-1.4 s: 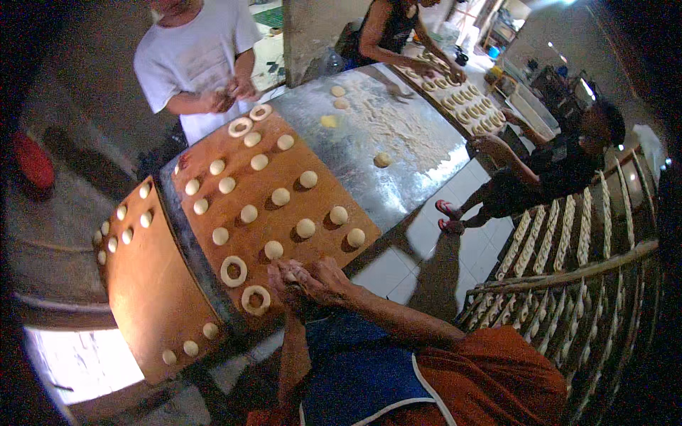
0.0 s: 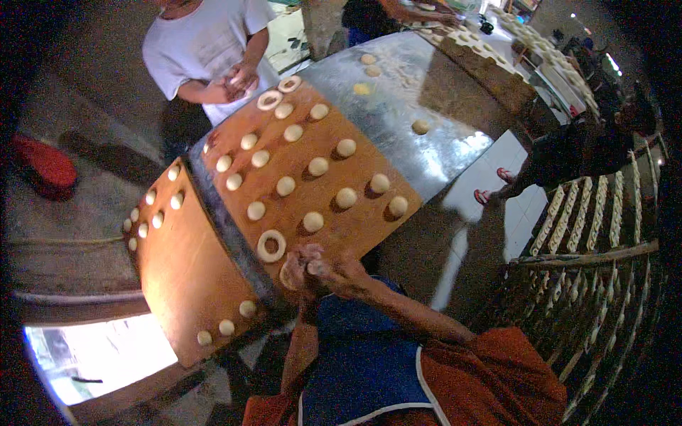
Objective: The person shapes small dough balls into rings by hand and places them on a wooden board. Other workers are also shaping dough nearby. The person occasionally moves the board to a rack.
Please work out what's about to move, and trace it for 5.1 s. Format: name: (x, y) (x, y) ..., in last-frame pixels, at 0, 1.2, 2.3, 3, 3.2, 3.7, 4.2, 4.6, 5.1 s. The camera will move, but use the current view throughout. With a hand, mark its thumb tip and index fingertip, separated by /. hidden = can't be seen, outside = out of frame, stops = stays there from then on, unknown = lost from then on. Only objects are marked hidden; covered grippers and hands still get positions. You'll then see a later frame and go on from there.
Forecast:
dough piece shaped into a ring: (314, 266) (328, 263) stops
dough piece shaped into a ring: (312, 222) (314, 217) (413, 131) (351, 148) (317, 166) (275, 212) (284, 223) (282, 236) (305, 246)
small dough ball: (345, 198) (345, 195) (445, 115) stops
left hand: (313, 255)/(299, 242) (313, 220)/(303, 212) (394, 131)/(387, 118) (352, 148)/(348, 145) (315, 171)/(315, 162) (268, 219)/(261, 204) (270, 219)/(271, 212) (267, 225)/(272, 222) (274, 240)/(279, 242)
right hand: (316, 262)/(313, 258) (350, 202)/(347, 186) (416, 129)/(419, 124) (351, 154)/(358, 140) (318, 173)/(325, 149) (291, 197)/(291, 185) (281, 221)/(289, 213) (282, 228)/(290, 225) (302, 247)/(306, 239)

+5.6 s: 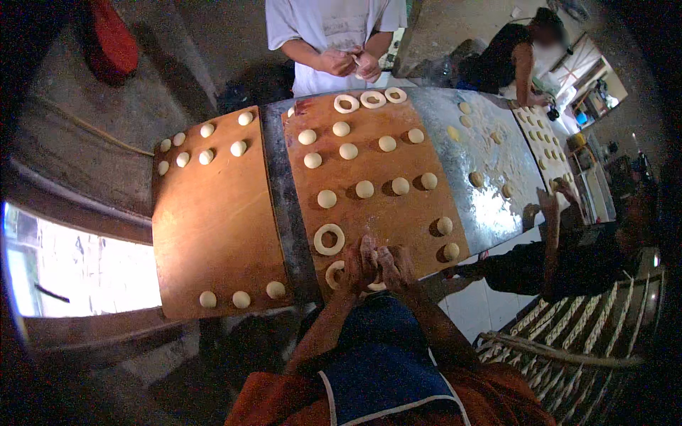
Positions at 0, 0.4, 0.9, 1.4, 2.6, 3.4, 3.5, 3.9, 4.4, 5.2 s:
dough piece shaped into a ring: (377, 259) (398, 254) (414, 267) (418, 272) (410, 262) (412, 256) stops
dough piece shaped into a ring: (451, 251) (451, 251) (451, 251) (451, 251) (449, 255) (479, 221) (494, 202) (485, 183) (482, 192) (455, 221)
left hand: (349, 239)/(359, 233) (374, 237)/(381, 232) (399, 253)/(403, 250) (402, 263)/(403, 261) (400, 257)/(396, 244) (363, 277)/(366, 259) (361, 275)/(363, 259) (387, 262)/(386, 248) (479, 196)/(473, 193) (445, 223)/(441, 212)
right hand: (380, 260)/(377, 250) (406, 260)/(406, 253) (420, 269)/(420, 264) (418, 272)/(419, 265) (446, 263)/(460, 247) (472, 227)/(476, 218) (487, 203)/(489, 198) (483, 177)/(491, 174) (480, 193)/(483, 191) (465, 206)/(451, 203)

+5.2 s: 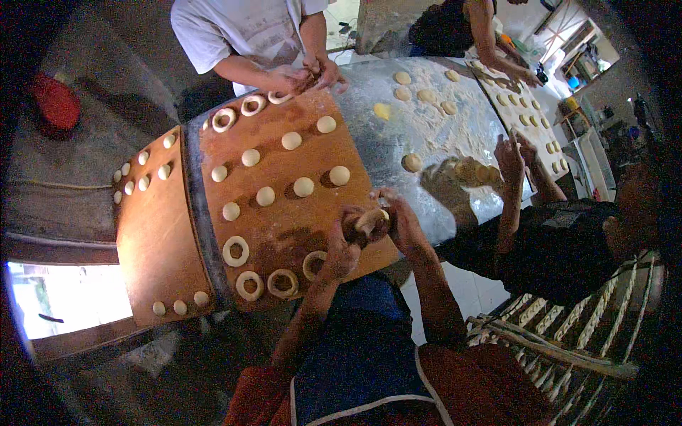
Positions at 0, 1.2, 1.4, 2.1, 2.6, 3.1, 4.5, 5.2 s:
dough piece shaped into a ring: (371, 222) (309, 266) (313, 263) (326, 269) (360, 268) (363, 252) (348, 262) (360, 264)
left hand: (360, 224)/(358, 210) (283, 246)/(295, 247) (293, 243)/(304, 240) (309, 249)/(318, 244) (349, 248)/(349, 240) (354, 248)/(346, 239) (340, 248)/(348, 248) (357, 254)/(358, 250)
right hand: (384, 201)/(372, 197) (306, 274)/(310, 263) (308, 276)/(308, 258) (319, 281)/(322, 253) (368, 261)/(360, 271) (387, 255)/(398, 232) (361, 258)/(362, 244) (373, 263)/(372, 257)

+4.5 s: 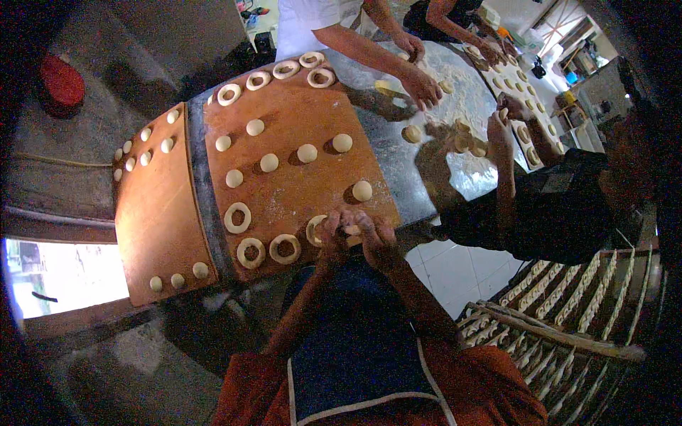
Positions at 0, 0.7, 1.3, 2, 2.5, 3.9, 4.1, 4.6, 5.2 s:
dough piece shaped into a ring: (351, 229) (362, 234) (374, 215) (368, 218) stops
dough piece shaped into a ring: (362, 191) (362, 191) (362, 191) (362, 191) (362, 191) hidden hidden (418, 129) (430, 122)
left hand: (343, 214)/(350, 215) (359, 222)/(360, 220) (354, 207)/(351, 200) (290, 248)/(283, 238) (297, 256)/(287, 239) (346, 193)/(339, 188) (343, 194)/(337, 190) (323, 205)/(316, 198) (372, 190)/(370, 181)
right hand: (364, 224)/(364, 211) (374, 233)/(374, 227) (381, 218)/(387, 206) (339, 244)/(326, 233) (354, 223)/(349, 210) (385, 155)/(399, 130) (386, 130)/(400, 107) (412, 133)/(416, 126) (425, 122)/(432, 119)

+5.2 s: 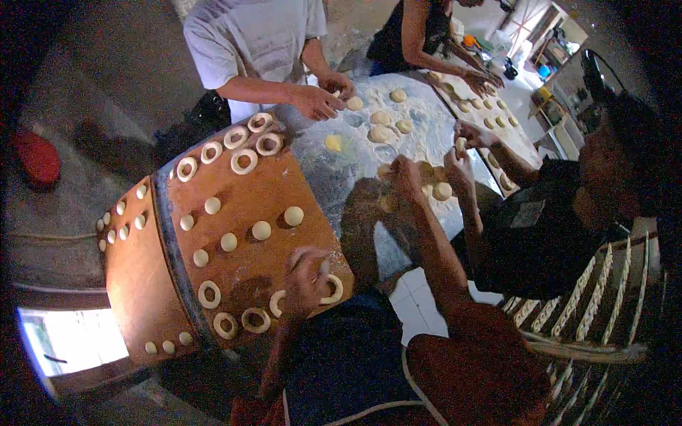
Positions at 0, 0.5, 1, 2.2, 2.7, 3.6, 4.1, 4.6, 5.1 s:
dough piece shaped into a ring: (387, 173) (378, 215) (368, 220) (336, 248) (317, 257) (302, 266) (288, 279) (242, 276) (237, 279)
left hand: (325, 263)/(323, 253) (377, 219)/(373, 215) (362, 226)/(355, 210) (323, 237)/(328, 240) (304, 243)/(312, 247) (287, 254)/(298, 255) (265, 270)/(275, 269) (231, 275)/(224, 268) (233, 274)/(226, 267)
right hand: (383, 171)/(390, 167) (382, 221)/(384, 203) (381, 206)/(372, 212) (338, 251)/(337, 239) (323, 256)/(315, 245) (308, 265)/(317, 259) (301, 284)/(298, 272) (276, 279)/(274, 253) (387, 226)/(395, 213)

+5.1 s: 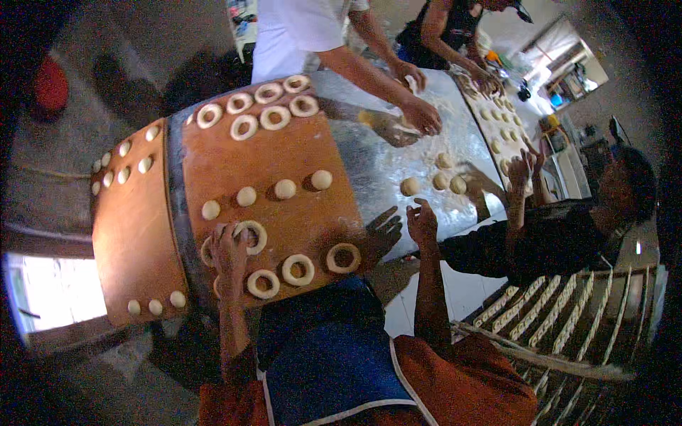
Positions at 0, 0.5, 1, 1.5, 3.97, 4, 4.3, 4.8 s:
small dough ball: (410, 186) (405, 179) (403, 177) (391, 188) (308, 242) (308, 243) (304, 244) (298, 254)
left hand: (243, 233)/(236, 224) (290, 215)/(283, 208) (305, 217)/(299, 211) (327, 210)/(321, 204) (306, 227)/(302, 217) (307, 228)/(301, 217) (299, 228)/(296, 213) (304, 245)/(294, 231)
right hand: (403, 208)/(412, 198) (405, 175)/(413, 167) (405, 152)/(414, 141) (391, 188)/(399, 182) (321, 245)/(316, 229) (321, 245)/(315, 229) (305, 244)/(303, 231) (307, 263)/(312, 236)

